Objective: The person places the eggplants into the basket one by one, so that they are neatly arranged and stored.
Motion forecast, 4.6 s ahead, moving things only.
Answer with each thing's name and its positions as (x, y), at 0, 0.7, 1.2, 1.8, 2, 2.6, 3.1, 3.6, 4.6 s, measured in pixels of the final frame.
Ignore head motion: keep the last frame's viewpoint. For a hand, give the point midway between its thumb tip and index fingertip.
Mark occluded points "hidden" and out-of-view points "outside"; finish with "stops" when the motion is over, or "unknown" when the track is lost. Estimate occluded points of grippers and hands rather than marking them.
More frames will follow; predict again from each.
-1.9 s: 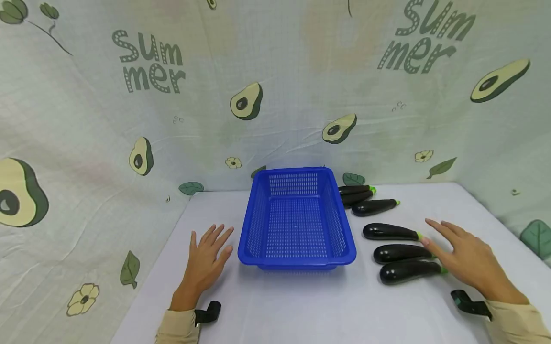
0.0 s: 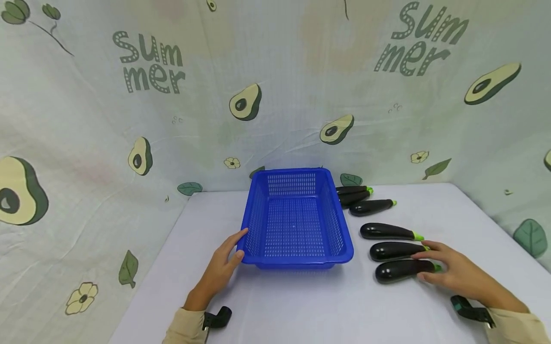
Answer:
dark purple eggplant with green stem: (406, 270) (402, 265) (399, 253) (398, 235) (395, 230) (374, 214) (374, 204) (365, 198) (338, 181)
left hand: (246, 243) (245, 241) (242, 238) (243, 237) (243, 238) (242, 235) (242, 233) (243, 231) (245, 229)
right hand: (422, 273) (419, 269) (416, 260) (416, 244) (413, 240) (392, 226) (387, 216) (378, 208) (351, 190)

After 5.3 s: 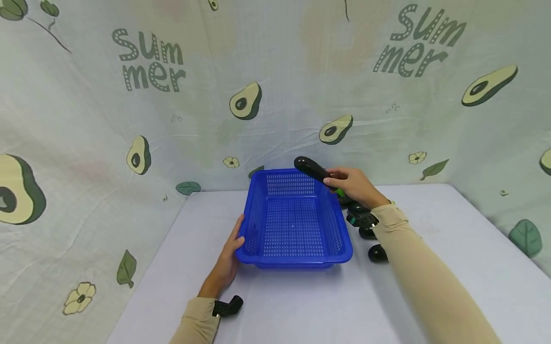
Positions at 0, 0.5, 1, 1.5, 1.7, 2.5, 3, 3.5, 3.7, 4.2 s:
dark purple eggplant with green stem: (316, 172) (302, 171) (292, 175) (289, 181) (288, 183) (287, 188) (288, 191) stops
right hand: (327, 178) (312, 175) (302, 177) unknown

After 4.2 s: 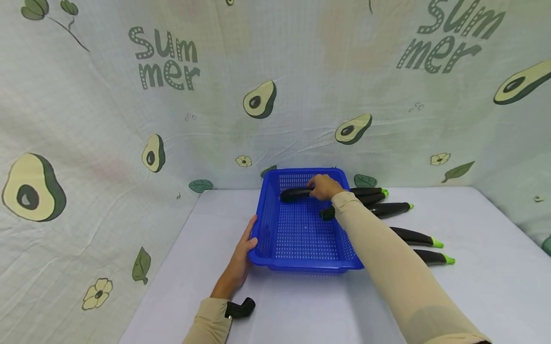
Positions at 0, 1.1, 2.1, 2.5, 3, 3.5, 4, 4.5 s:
right hand: (311, 191) (312, 191) (314, 184) (324, 176) (345, 179) (360, 189) (370, 201) (391, 217)

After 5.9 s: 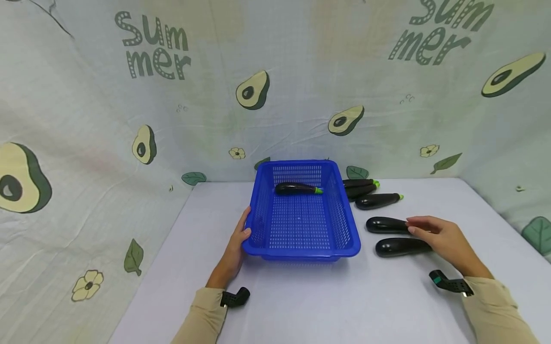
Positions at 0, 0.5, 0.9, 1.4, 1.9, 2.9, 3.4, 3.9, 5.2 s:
dark purple eggplant with green stem: (405, 247) (405, 247) (405, 247) (409, 248) (408, 241) (410, 240) (409, 233) (401, 223) (385, 207)
right hand: (415, 227) (414, 231) (417, 235) (418, 239) (414, 246) (415, 243) (416, 238) (415, 229) (394, 205)

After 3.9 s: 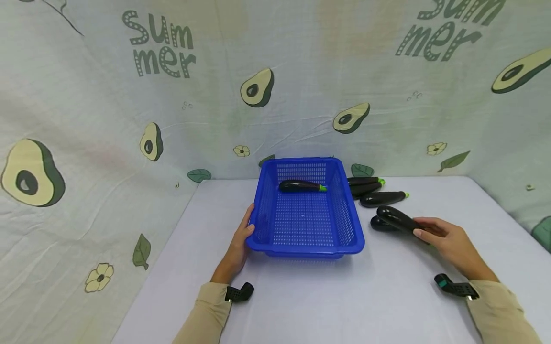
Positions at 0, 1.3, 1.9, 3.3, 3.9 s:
dark purple eggplant with green stem: (403, 222) (385, 199) (378, 193) (363, 183) (357, 178)
right hand: (421, 227) (399, 203) (392, 198) (376, 188) (370, 183)

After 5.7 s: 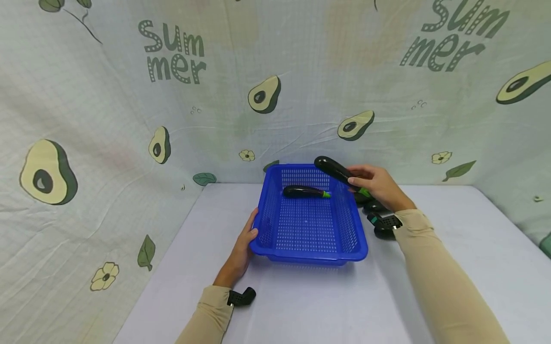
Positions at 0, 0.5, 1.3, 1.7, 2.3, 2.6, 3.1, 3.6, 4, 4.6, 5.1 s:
dark purple eggplant with green stem: (338, 172) (331, 170) (320, 174) (315, 177) (308, 178) (306, 178) (303, 182) (303, 184) (303, 190) (305, 195) (306, 197)
right hand: (351, 175) (343, 173) (330, 176) (325, 178) (318, 179) (316, 180) (313, 182) (312, 183) (311, 188) (314, 193) (314, 194)

